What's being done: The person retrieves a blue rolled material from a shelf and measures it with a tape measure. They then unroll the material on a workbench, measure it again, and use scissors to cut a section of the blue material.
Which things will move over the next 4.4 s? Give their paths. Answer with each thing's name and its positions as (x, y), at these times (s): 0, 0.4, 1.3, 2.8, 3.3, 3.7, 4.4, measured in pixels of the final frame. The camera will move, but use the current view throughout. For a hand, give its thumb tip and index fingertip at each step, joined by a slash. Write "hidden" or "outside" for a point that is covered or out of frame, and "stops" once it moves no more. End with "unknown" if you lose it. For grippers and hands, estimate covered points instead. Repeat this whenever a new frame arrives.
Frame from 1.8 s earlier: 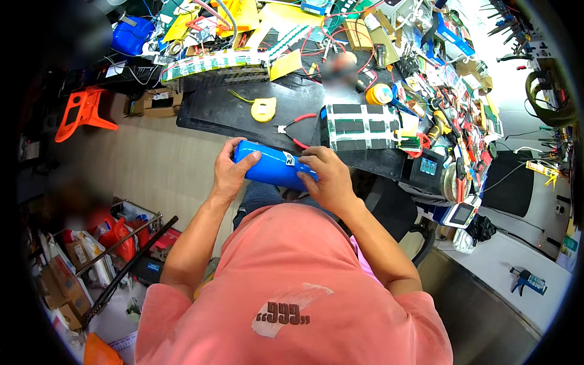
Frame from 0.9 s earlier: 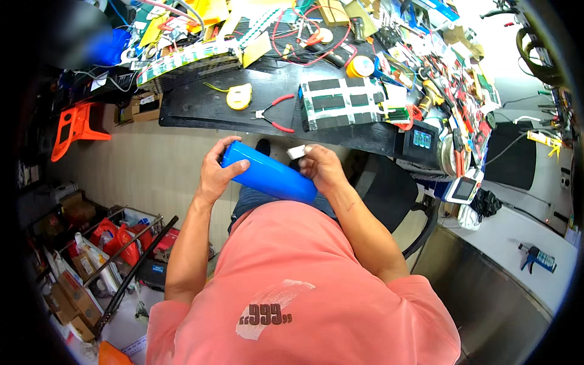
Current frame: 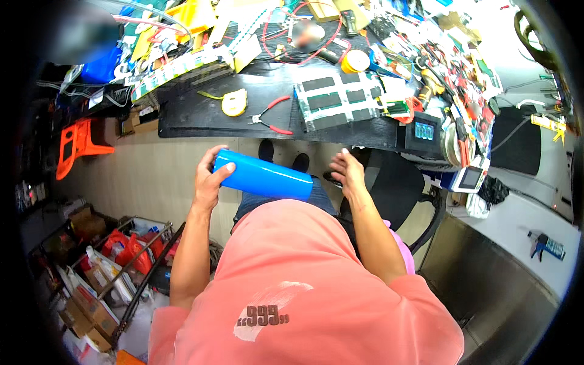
blue plastic sheet roll: (264, 177) (255, 166) (221, 134) (199, 123) stops
yellow tape measure: (235, 103) (235, 103) (232, 102) (173, 87) (164, 80) (163, 91) (263, 99)
left hand: (232, 165)/(227, 147) (214, 144)/(214, 140) (189, 130)/(196, 132) (175, 80)/(185, 75) (165, 81)/(172, 84) (168, 100)/(169, 100) (158, 112)/(159, 111)
right hand: (345, 150)/(335, 155) (268, 179)/(267, 160) (234, 109)/(258, 87) (194, 70)/(195, 71) (178, 80)/(182, 78) (178, 102)/(183, 86) (295, 101)/(296, 97)

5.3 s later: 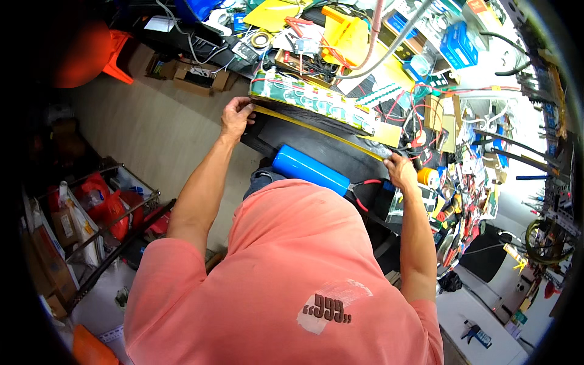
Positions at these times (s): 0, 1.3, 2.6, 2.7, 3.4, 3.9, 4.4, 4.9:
yellow tape measure: (391, 160) (382, 150) stops
right hand: (386, 161)/(390, 162) (375, 147)/(389, 152) stops

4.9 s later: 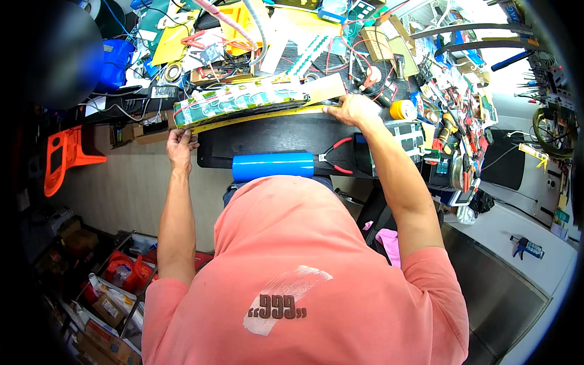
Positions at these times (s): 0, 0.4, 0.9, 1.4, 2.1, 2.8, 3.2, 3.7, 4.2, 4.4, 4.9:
blue plastic sheet roll: (273, 165) (273, 165) (273, 165) (273, 165) (283, 157) (320, 124) (329, 112) (336, 123) stops
yellow tape measure: (334, 108) (334, 107) (333, 107) (352, 135) (356, 216) (366, 232) (395, 233) (414, 217) (415, 229) (414, 236) (429, 216)
left hand: (188, 129)/(187, 131) (187, 130)/(187, 131) (187, 130)/(187, 130) (135, 160)/(140, 147) (281, 173)/(290, 140) (329, 136)/(332, 108) (332, 130)/(339, 96) (365, 140)/(370, 117) (363, 159)/(369, 140) (361, 162)/(368, 144) (371, 152)/(372, 132)
right hand: (326, 110)/(346, 102) (325, 110)/(345, 101) (324, 111)/(345, 103) (336, 131)/(351, 135) (369, 199)/(358, 205) (386, 220)/(373, 222) (410, 221)/(400, 223) (428, 206)/(418, 208) (434, 224)/(424, 222) (433, 235)/(424, 231) (446, 217)/(438, 212)

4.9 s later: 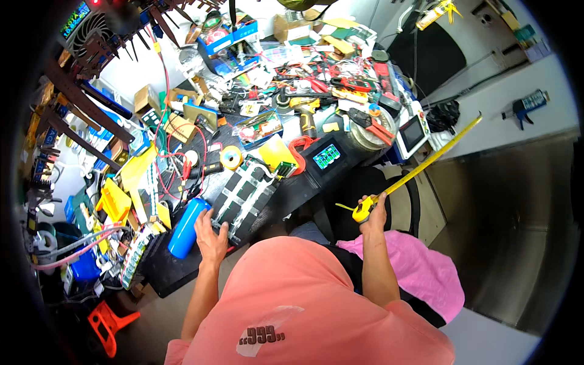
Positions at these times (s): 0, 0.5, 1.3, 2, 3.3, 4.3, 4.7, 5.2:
blue plastic sheet roll: (188, 227) (188, 227) (188, 227) (188, 227) (188, 227) (194, 219) (193, 253) (189, 289)
yellow tape measure: (363, 210) (360, 175) (339, 174) (340, 180) (343, 187) (337, 248) (323, 239) (295, 233)
left hand: (224, 226)/(210, 211) (238, 222)/(223, 210) (241, 222)/(227, 212) (239, 224)/(228, 216) (230, 220)/(223, 215) (200, 233)/(185, 214) (195, 262)/(191, 245) (185, 296)/(185, 279)
right hand: (385, 193)/(372, 197) (377, 153)/(364, 159) (352, 148)/(335, 154) (355, 156)/(339, 162) (355, 164)/(340, 170) (336, 225)/(329, 233) (334, 216)/(320, 221) (293, 209)/(290, 211)

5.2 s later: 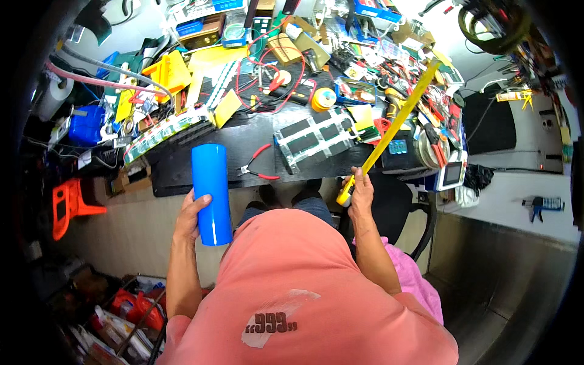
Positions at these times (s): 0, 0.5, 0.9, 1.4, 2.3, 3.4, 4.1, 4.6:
blue plastic sheet roll: (212, 194) (258, 208) (291, 213) (295, 211) (252, 199) (239, 206) (264, 167) (268, 186)
yellow tape measure: (346, 193) (347, 201) (337, 176) (337, 194) (290, 208) (334, 240) (416, 212) (367, 206)
left hand: (210, 197)/(213, 182) (264, 229)/(255, 191) (293, 233)/(294, 194) (309, 203)/(305, 183) (221, 162)/(239, 151) (166, 172)/(209, 152) (186, 194)/(224, 177) (212, 196)/(210, 180)
right hand: (358, 169)/(351, 171) (337, 182)/(339, 163) (329, 195)/(321, 171) (339, 215)/(311, 207) (272, 202)/(258, 195) (329, 200)/(337, 183) (414, 170)/(419, 169) (358, 184)/(364, 188)

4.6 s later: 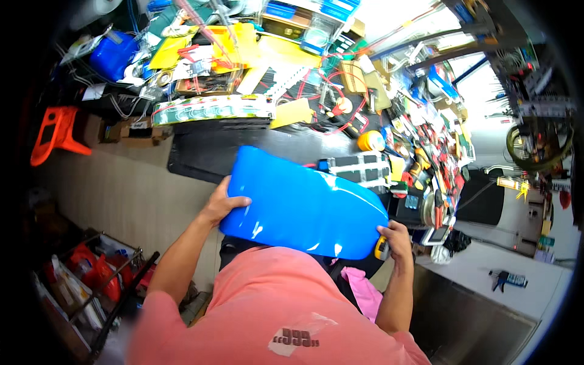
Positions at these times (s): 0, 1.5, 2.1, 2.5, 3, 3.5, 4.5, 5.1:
blue plastic sheet roll: (303, 205) (340, 170) (344, 172) (338, 168) (349, 166) (350, 167) (339, 157) (339, 157)
yellow tape measure: (381, 248) (400, 198) (401, 200) (399, 199) (400, 193) (406, 198) (362, 180) (361, 184)
left hand: (249, 200)/(243, 178) (284, 170)/(255, 152) (286, 170)/(263, 149) (282, 164)/(256, 147) (322, 174)/(322, 155) (368, 196)/(377, 184) (366, 186)/(365, 180) (365, 189)/(364, 182)
right hand: (380, 227)/(384, 232) (398, 180)/(402, 184) (398, 182)/(402, 185) (398, 181)/(401, 184) (398, 177)/(401, 178) (410, 179)/(409, 179) (375, 173)/(368, 174) (367, 179)/(364, 181)

